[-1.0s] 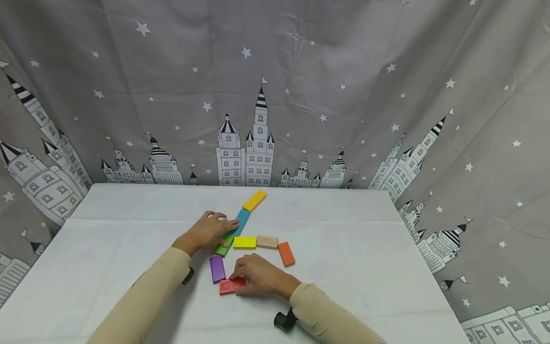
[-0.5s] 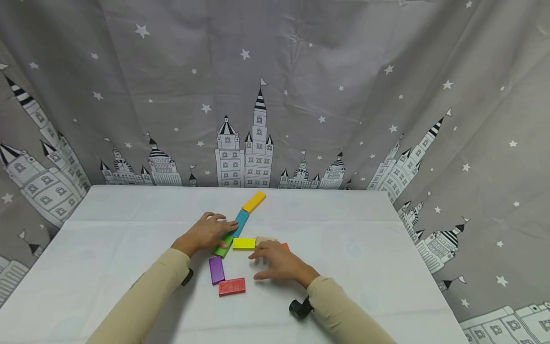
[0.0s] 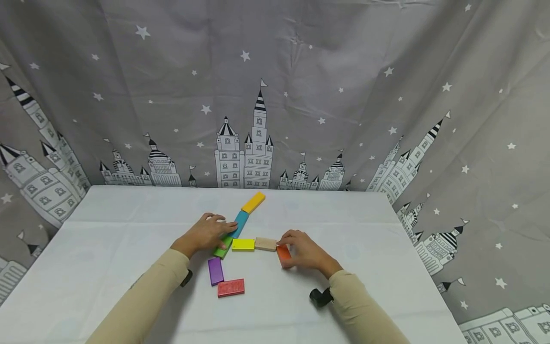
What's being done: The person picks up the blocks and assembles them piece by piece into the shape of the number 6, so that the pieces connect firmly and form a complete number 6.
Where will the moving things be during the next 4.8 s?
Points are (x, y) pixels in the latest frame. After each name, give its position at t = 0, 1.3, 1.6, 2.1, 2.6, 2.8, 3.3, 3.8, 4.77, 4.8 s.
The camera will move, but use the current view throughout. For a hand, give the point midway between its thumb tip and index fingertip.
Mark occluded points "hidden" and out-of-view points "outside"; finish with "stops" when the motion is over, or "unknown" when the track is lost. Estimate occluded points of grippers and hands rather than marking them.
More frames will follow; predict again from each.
orange block: (284, 256) (280, 266) (276, 268) (267, 270) (260, 272) (259, 272) (256, 275) stops
right hand: (268, 256) (269, 265) (265, 268) (257, 270) (247, 272) (245, 273) (243, 276) (242, 277) (250, 259) (251, 257)

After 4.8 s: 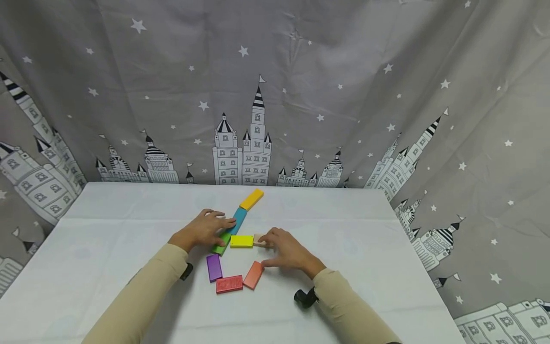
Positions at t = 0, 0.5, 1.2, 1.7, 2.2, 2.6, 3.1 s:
right hand: (249, 254) (251, 244) (252, 243) (253, 245) stops

